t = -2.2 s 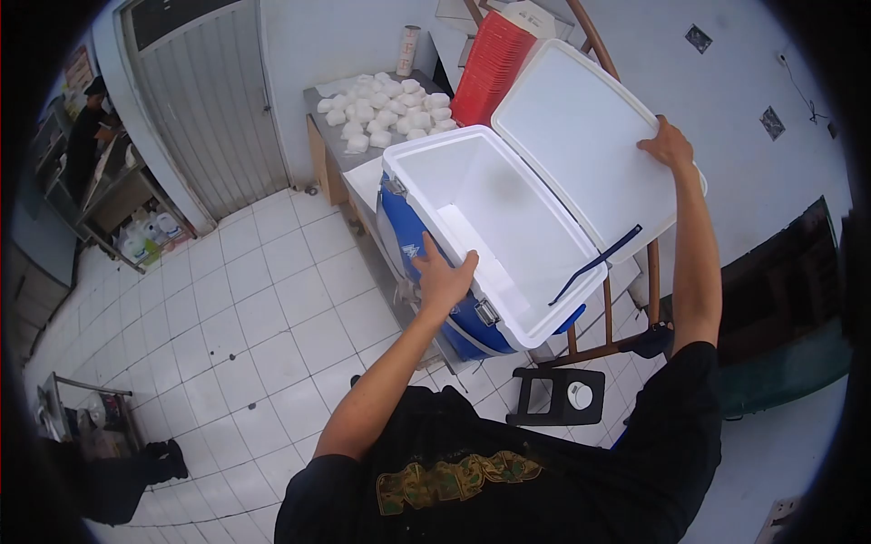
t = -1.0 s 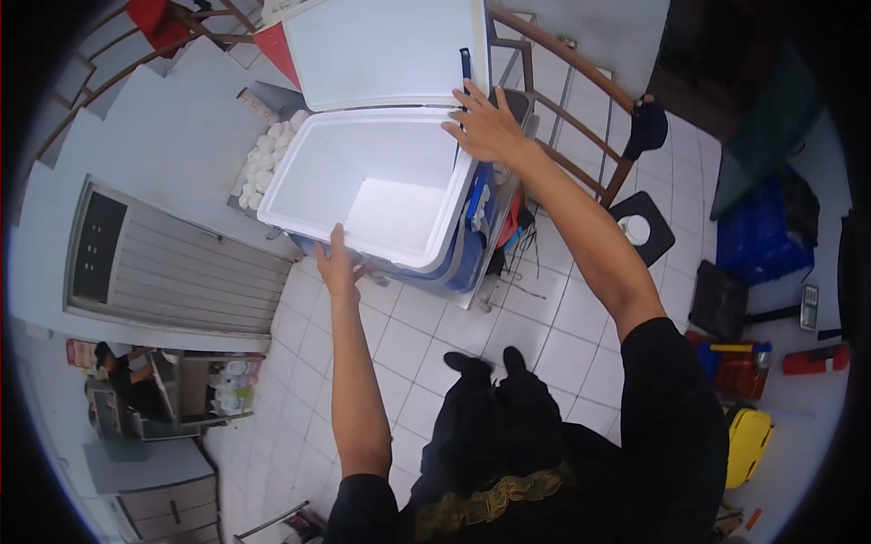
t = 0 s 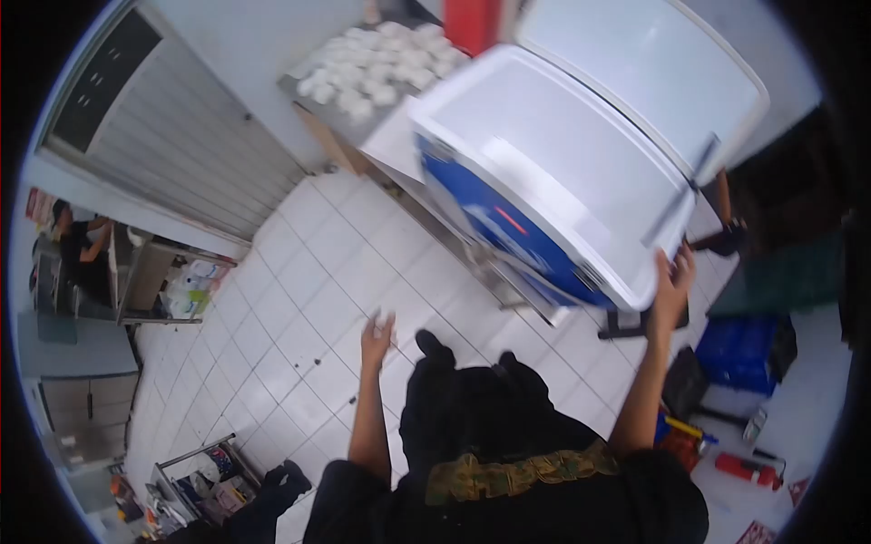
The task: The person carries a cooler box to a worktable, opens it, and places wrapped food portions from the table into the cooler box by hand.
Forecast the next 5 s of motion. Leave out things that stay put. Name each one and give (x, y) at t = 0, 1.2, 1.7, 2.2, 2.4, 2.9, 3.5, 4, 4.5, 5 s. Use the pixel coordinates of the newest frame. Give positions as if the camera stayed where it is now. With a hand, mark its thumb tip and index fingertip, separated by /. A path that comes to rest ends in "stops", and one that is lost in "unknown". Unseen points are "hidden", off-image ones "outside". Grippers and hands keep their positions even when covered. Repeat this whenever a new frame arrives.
blue and white cooler box: (544, 188) (532, 165) stops
white wrapped food portion: hidden (429, 33) (429, 33) (421, 33) (415, 21) (469, 42) (495, 147) stops
white wrapped food portion: hidden (387, 28) (387, 28) (389, 26) (393, 30) (387, 29) (332, 56) (344, 104) (430, 53) (482, 162)
left hand: (393, 319)/(380, 312) (312, 98)/(307, 95) (357, 19)/(361, 13) (384, 27)/(395, 21) (386, 34)/(399, 28) (386, 33)/(393, 26) (335, 42)/(340, 50) (333, 88)/(347, 96) (389, 44)/(405, 51) (330, 193)/(325, 208)
right hand: (661, 254)/(683, 248) (339, 80)/(366, 75) (409, 30)/(436, 13) (420, 40)/(431, 24) (401, 23)/(422, 15) (437, 33)/(488, 40) (488, 156)/(506, 137) (492, 151)/(510, 136) (421, 49)/(437, 58) (475, 154)/(491, 172)

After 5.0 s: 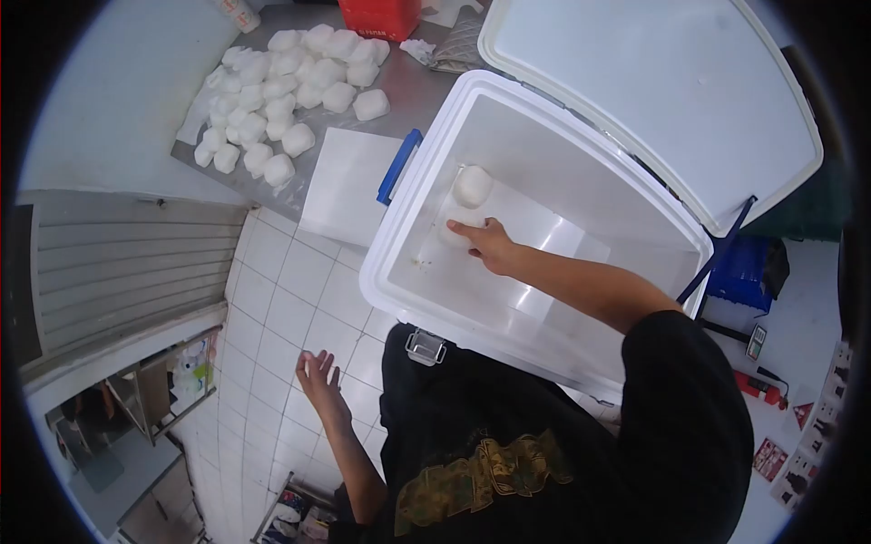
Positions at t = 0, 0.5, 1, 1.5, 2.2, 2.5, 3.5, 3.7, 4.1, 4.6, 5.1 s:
white wrapped food portion: (278, 169) (278, 169) (278, 169) (278, 169) (276, 169) (281, 165) (492, 232) (465, 262) (447, 250) stops
white wrapped food portion: (297, 139) (297, 139) (297, 139) (297, 139) (297, 139) (297, 139) (297, 139) (310, 138) (296, 140) (529, 213) (480, 271)
left hand: (306, 355)/(305, 351) (349, 304)/(323, 296) (318, 256)/(307, 250) (342, 282)/(332, 275) (289, 166)/(268, 187) (294, 162)/(269, 177) (303, 151)/(310, 124) (300, 151)/(312, 121) (314, 153)/(291, 119) (441, 185)/(393, 51) (316, 232)/(294, 211)
right hand: (450, 222)/(470, 223) (454, 210)/(480, 218) (460, 197)/(492, 178) (452, 239)/(485, 204) (501, 196)/(523, 180) (493, 183)/(519, 170) (481, 233)/(501, 221) (453, 258)/(468, 251) (443, 257)/(469, 244) (515, 234)/(527, 196) (477, 282)/(487, 255)

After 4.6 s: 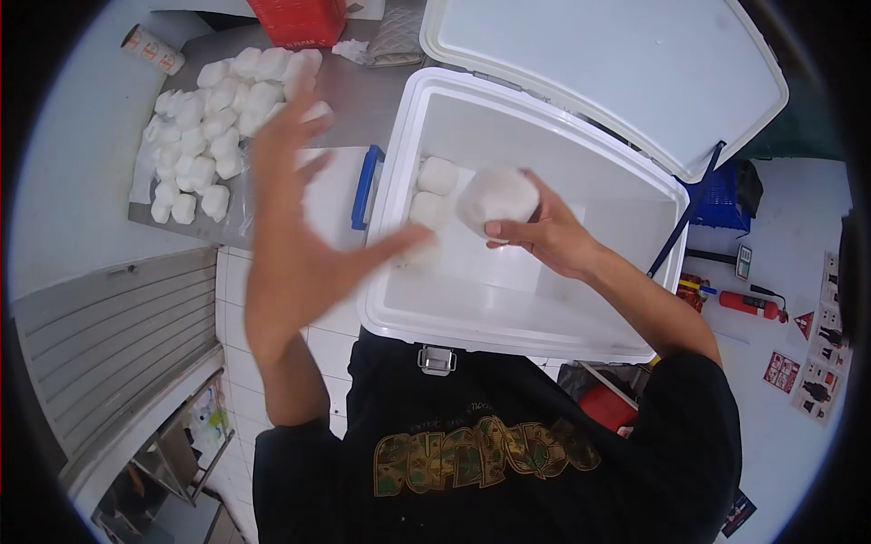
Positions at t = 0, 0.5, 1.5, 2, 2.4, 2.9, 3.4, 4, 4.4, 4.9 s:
white wrapped food portion: (497, 203) (459, 258) hidden hidden (460, 259) stops
white wrapped food portion: (215, 201) (215, 201) (212, 202) (318, 107) (493, 197) (469, 218) stops
white wrapped food portion: hidden hidden (181, 176) (181, 176) (198, 144) (190, 159) (200, 245) (224, 176) (517, 181) (477, 184)
white wrapped food portion: hidden hidden hidden hidden (217, 162) (217, 162) (217, 162) (217, 162) (241, 213) (235, 216)
left hand: (406, 210)/(323, 81) (289, 266)/(262, 249) (220, 194)/(202, 207) (187, 126)/(181, 159) (209, 131)/(189, 164) (193, 150)/(189, 165) (194, 242)/(202, 241) (202, 211)/(203, 157) (261, 219)/(232, 199) (245, 211)/(230, 204)
right hand: (488, 230)/(491, 184) (458, 271)/(461, 242) (217, 198)/(223, 134) (294, 126)/(336, 83) (475, 203)/(497, 184) (462, 217)/(473, 207) (498, 188)/(503, 166) (272, 249)/(293, 105) (501, 197)/(521, 164) (479, 186)/(491, 181)

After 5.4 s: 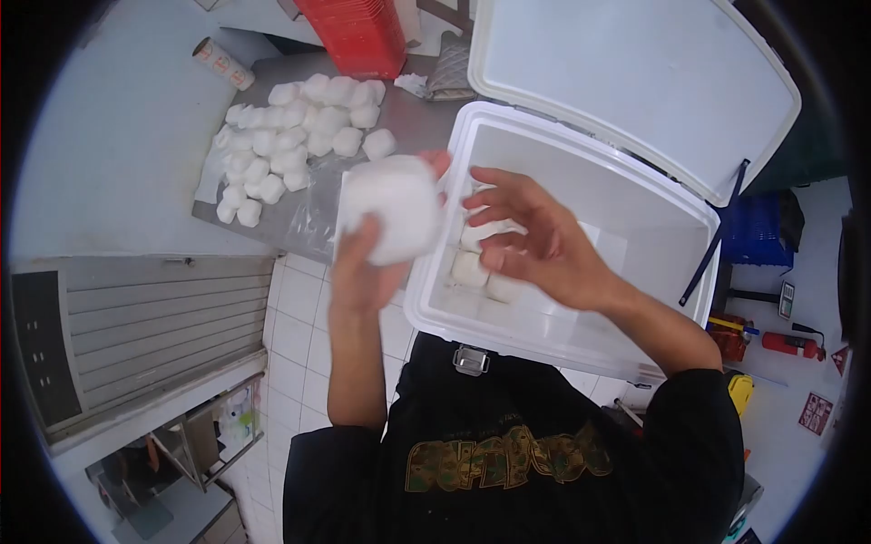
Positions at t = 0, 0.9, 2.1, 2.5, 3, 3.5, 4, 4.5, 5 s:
white wrapped food portion: (392, 208) (540, 293) hidden hidden hidden (536, 290) stops
white wrapped food portion: hidden hidden (245, 134) (209, 132) (313, 157) (563, 224) (545, 254) stops
white wrapped food portion: hidden hidden hidden hidden (238, 156) (241, 149) (254, 195) (586, 207) (559, 224)
left hand: (368, 218)/(411, 152) (319, 272)/(322, 270) (250, 141)/(243, 128) (216, 138)/(206, 124) (243, 150)/(228, 161) (251, 147)/(246, 155) (241, 191)/(249, 187) (565, 194)/(534, 153) (357, 258)/(352, 241)
right hand: (490, 242)/(485, 185) (540, 287)/(555, 283) (255, 191)/(255, 176) (208, 160)/(236, 137) (292, 135)/(329, 133) (561, 228)/(567, 202) (543, 255)/(556, 247) (594, 215)/(564, 182) (556, 222)/(568, 217)

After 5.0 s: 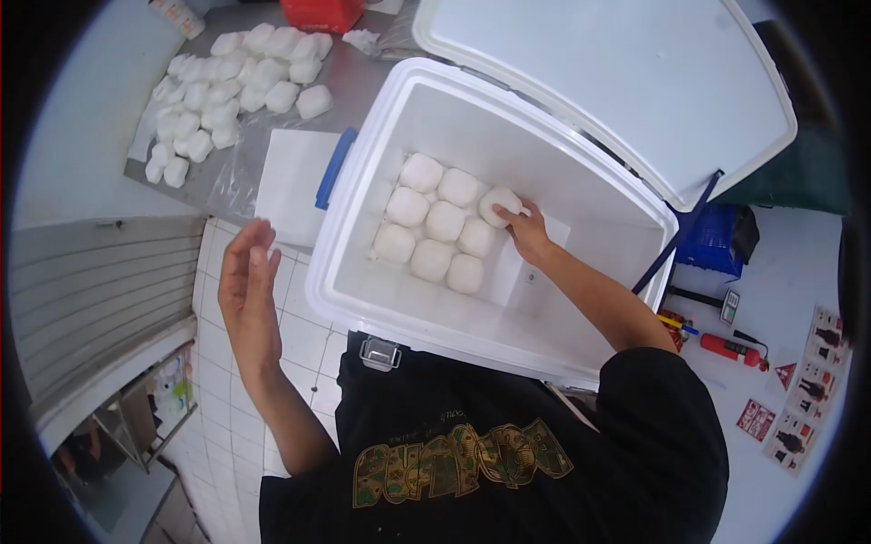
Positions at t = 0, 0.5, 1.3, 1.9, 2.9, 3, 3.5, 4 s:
white wrapped food portion: (314, 102) (314, 102) (308, 106) (253, 93) (498, 286) stops
white wrapped food portion: (282, 97) (282, 97) (278, 99) (278, 113) (233, 212) (253, 213) (535, 248) (512, 254)
left hand: (255, 246)/(256, 222) (284, 176)/(278, 174) (286, 97)/(262, 108) (283, 117)/(273, 120) (209, 234)/(220, 190) (233, 244)/(235, 184) (194, 161)/(211, 110) (318, 128)/(289, 124)
right hand: (496, 205)/(510, 200) (499, 194)/(516, 192) (311, 121)/(301, 94) (256, 111)/(252, 86) (506, 300)/(508, 275) (510, 299)/(508, 263) (524, 257)/(530, 233) (504, 265)/(522, 238)

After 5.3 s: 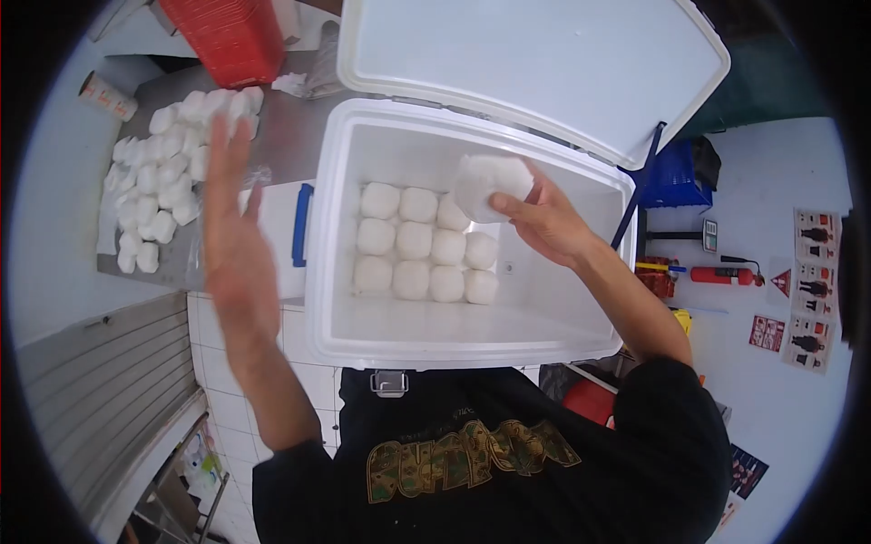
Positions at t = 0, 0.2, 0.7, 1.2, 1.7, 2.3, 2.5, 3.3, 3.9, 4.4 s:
white wrapped food portion: (490, 186) (497, 213) (517, 223) hidden hidden hidden hidden (490, 216) (490, 216) hidden
white wrapped food portion: hidden hidden hidden (181, 120) (211, 110) (144, 172) (230, 201) (512, 284) (515, 287) hidden
white wrapped food portion: hidden hidden hidden hidden (161, 197) (168, 178) (167, 178) (202, 314) (524, 247) (530, 251)
left hand: (211, 271)/(224, 120) (199, 327)/(200, 211) (216, 314)/(222, 302) (195, 199)/(188, 202) (184, 203)/(173, 208) (183, 172)/(165, 161) (181, 176)/(164, 165) (184, 336)/(184, 287) (335, 321)/(247, 234) (231, 301)/(207, 283)
right hand: (491, 201)/(488, 166) (488, 216)/(509, 201) (490, 209)/(501, 215) (207, 160)/(208, 117) (217, 127)/(212, 92) (141, 193)/(139, 171) (238, 249)/(195, 223) (508, 300)/(501, 266) (537, 266)/(513, 233) (529, 257)/(507, 230)

